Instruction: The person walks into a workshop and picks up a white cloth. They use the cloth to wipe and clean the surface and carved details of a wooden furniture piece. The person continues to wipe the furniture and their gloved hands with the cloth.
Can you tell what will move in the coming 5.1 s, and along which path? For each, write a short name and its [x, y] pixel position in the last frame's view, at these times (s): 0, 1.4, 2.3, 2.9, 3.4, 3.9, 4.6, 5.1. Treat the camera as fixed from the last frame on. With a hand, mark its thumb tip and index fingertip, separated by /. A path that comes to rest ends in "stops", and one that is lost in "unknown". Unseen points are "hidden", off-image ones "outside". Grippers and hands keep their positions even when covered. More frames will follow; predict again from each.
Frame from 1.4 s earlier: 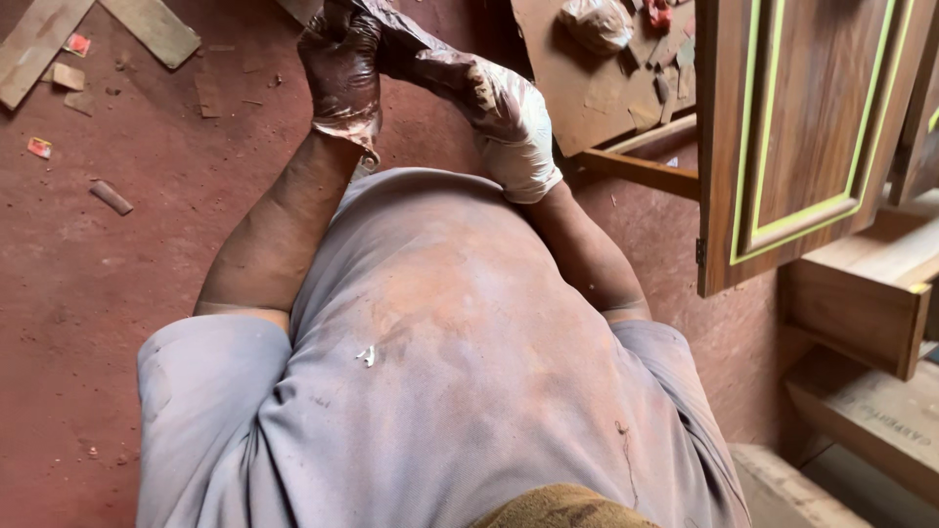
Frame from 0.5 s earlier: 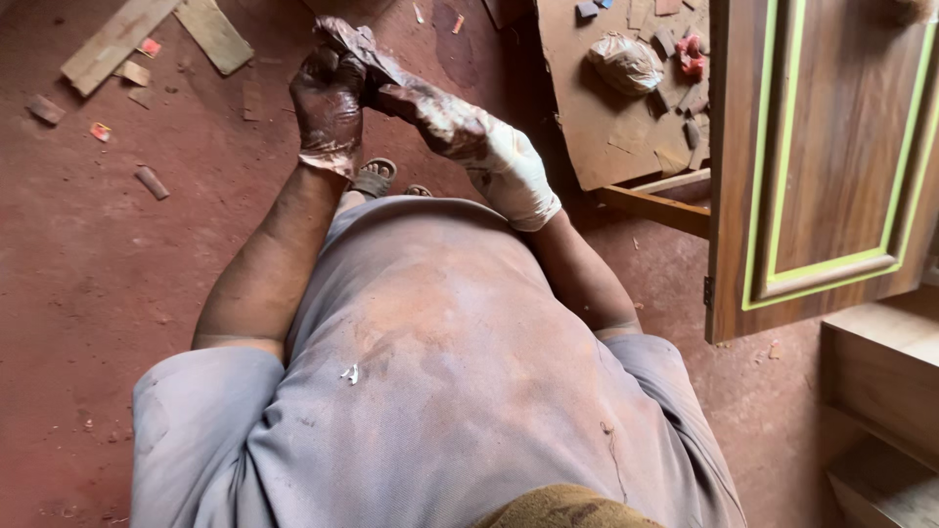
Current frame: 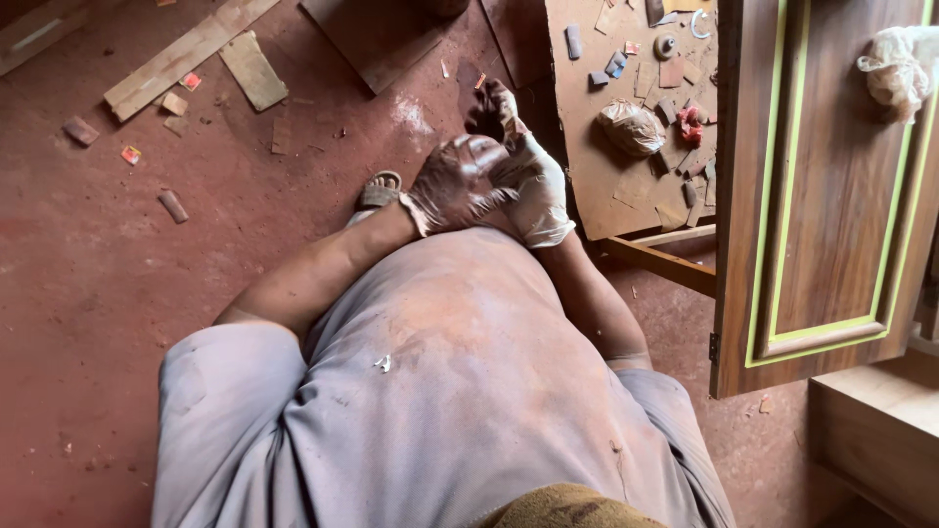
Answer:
brown-stained latex glove: [496, 110] outside outside outside outside outside outside outside
left hand: [512, 190]/[504, 140] outside outside outside outside outside outside outside
right hand: [520, 138]/[501, 99] outside outside outside outside outside outside outside

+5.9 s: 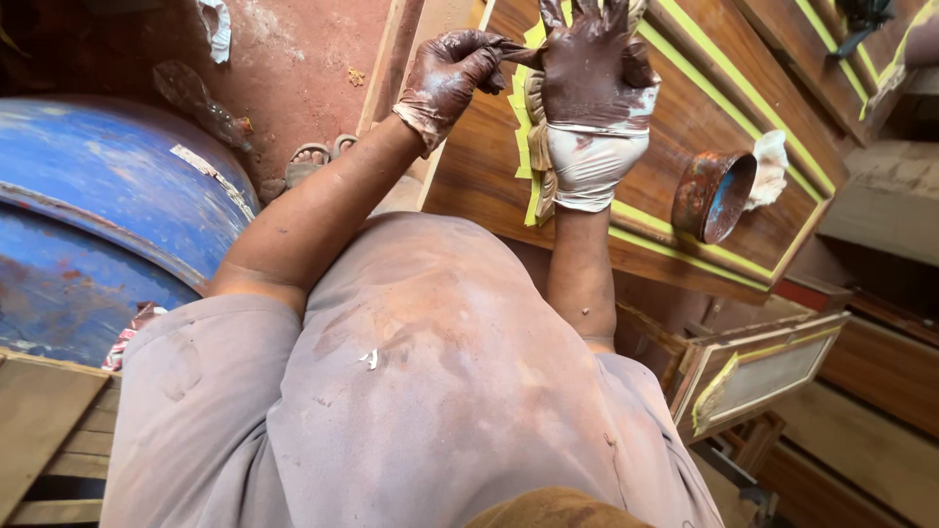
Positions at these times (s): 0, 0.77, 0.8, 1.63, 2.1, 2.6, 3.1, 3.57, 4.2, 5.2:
brown-stained latex glove: [590, 73] [550, 107] [551, 106] outside outside outside outside outside outside hidden
left hand: [494, 50]/[504, 44] [549, 69]/[552, 65] [554, 69]/[557, 68] outside outside outside outside outside unknown
right hand: [644, 80]/[626, 42] [589, 102]/[569, 70] [589, 106]/[571, 73] outside outside outside outside outside outside unknown

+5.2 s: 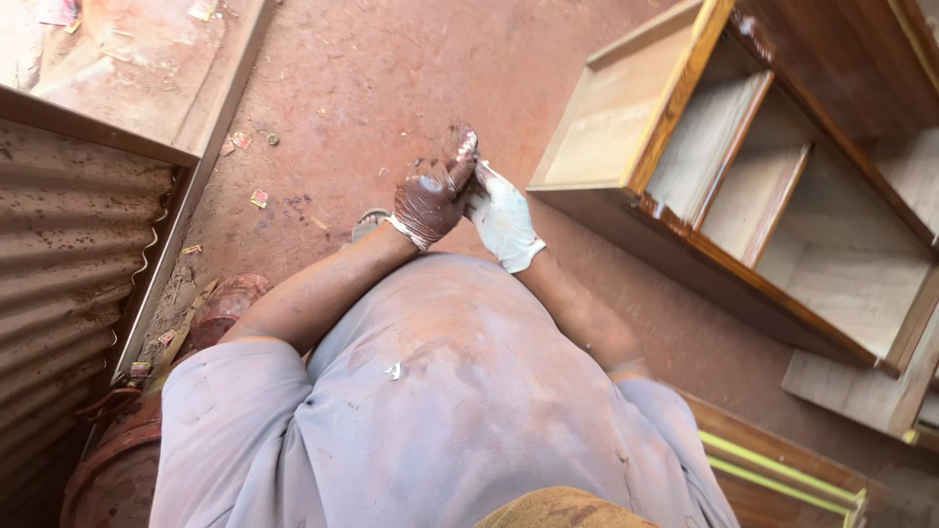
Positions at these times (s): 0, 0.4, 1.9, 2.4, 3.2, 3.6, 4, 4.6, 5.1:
brown-stained latex glove: [461, 158] [445, 141] [542, 109] [537, 89] [589, 51] [592, 54] [540, 45] [515, 63] [555, 73]
left hand: [468, 187]/[474, 153] [447, 135]/[445, 125] [569, 138]/[588, 120] [588, 134]/[612, 111] [650, 116]/[664, 100] [637, 134]/[662, 118] [612, 144]/[635, 134] [608, 149]/[629, 141] [551, 99]/[555, 79]
right hand: [484, 169]/[466, 163] [477, 133]/[460, 126] [530, 107]/[511, 105] [554, 72]/[508, 67] [591, 17]/[540, 9] outside [485, 54]/outside [437, 70]/[429, 25] [488, 72]/[489, 27]

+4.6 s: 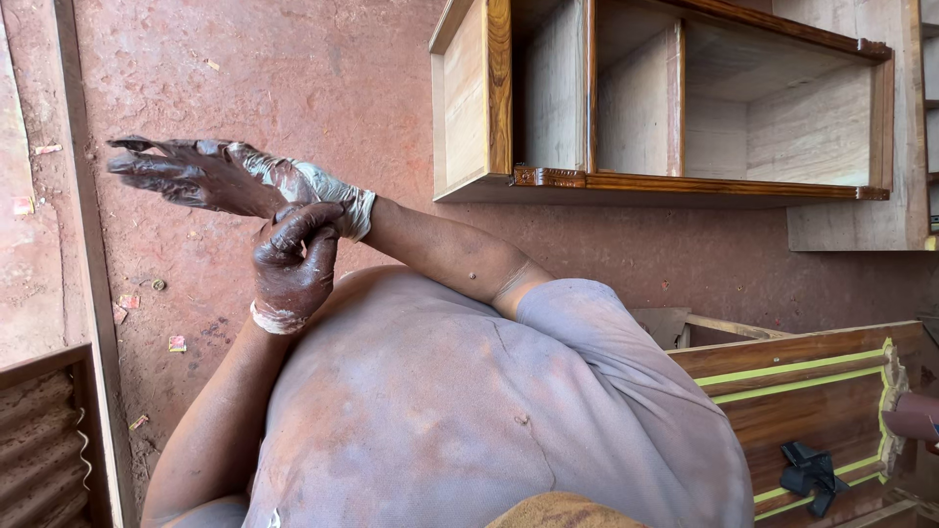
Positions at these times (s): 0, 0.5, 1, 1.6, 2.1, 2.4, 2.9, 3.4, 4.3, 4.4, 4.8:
brown-stained latex glove: [205, 173] [235, 171] [248, 204] [194, 100] [129, 40] [91, 29] outside outside outside outside outside
left hand: [324, 226]/[336, 210] [218, 216]/[201, 199] [183, 205]/[170, 189] [125, 110]/[119, 106] [41, 50]/[44, 50] [23, 34]/[23, 49] outside outside outside outside outside
right hand: [173, 197]/[124, 166] [186, 195]/[128, 166] [229, 155]/[135, 175] [157, 37]/[93, 59] [172, 0]/[121, 5] outside outside outside outside outside outside

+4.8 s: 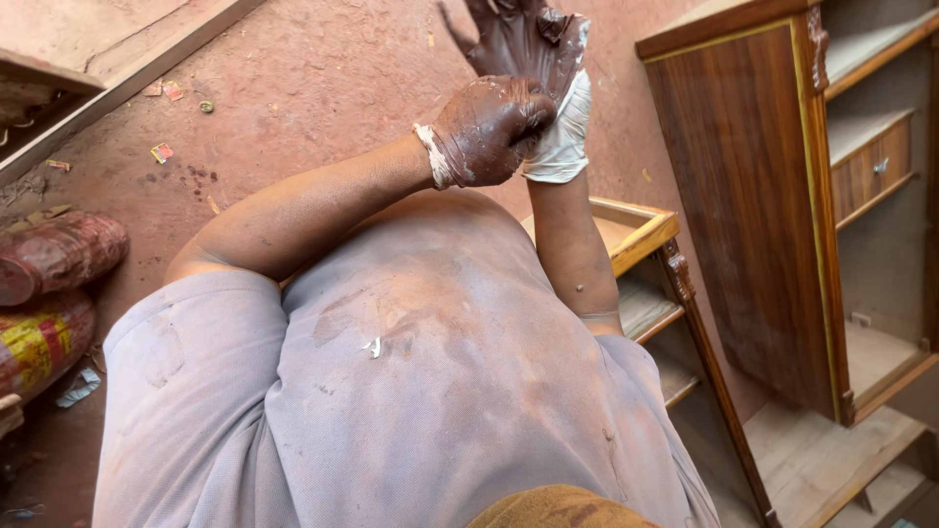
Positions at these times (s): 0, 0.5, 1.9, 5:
brown-stained latex glove: [525, 44] [526, 65] [505, 46] outside
left hand: [540, 140]/[543, 125] [541, 164]/[554, 153] [517, 135]/[526, 116] unknown
right hand: [580, 5]/outside [573, 64]/[543, 31] [578, 27]/outside outside

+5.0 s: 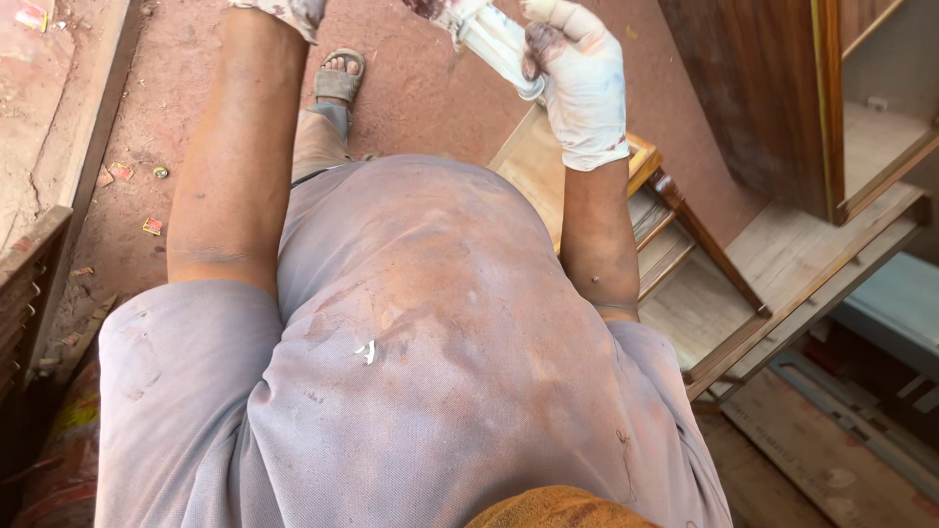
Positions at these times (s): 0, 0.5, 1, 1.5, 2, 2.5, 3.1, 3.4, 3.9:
brown-stained latex glove: [448, 12] outside outside outside outside outside outside outside outside
clean white latex glove: [511, 62] outside outside outside outside hidden hidden hidden outside
right hand: [530, 29]/[527, 15] outside outside outside outside unknown

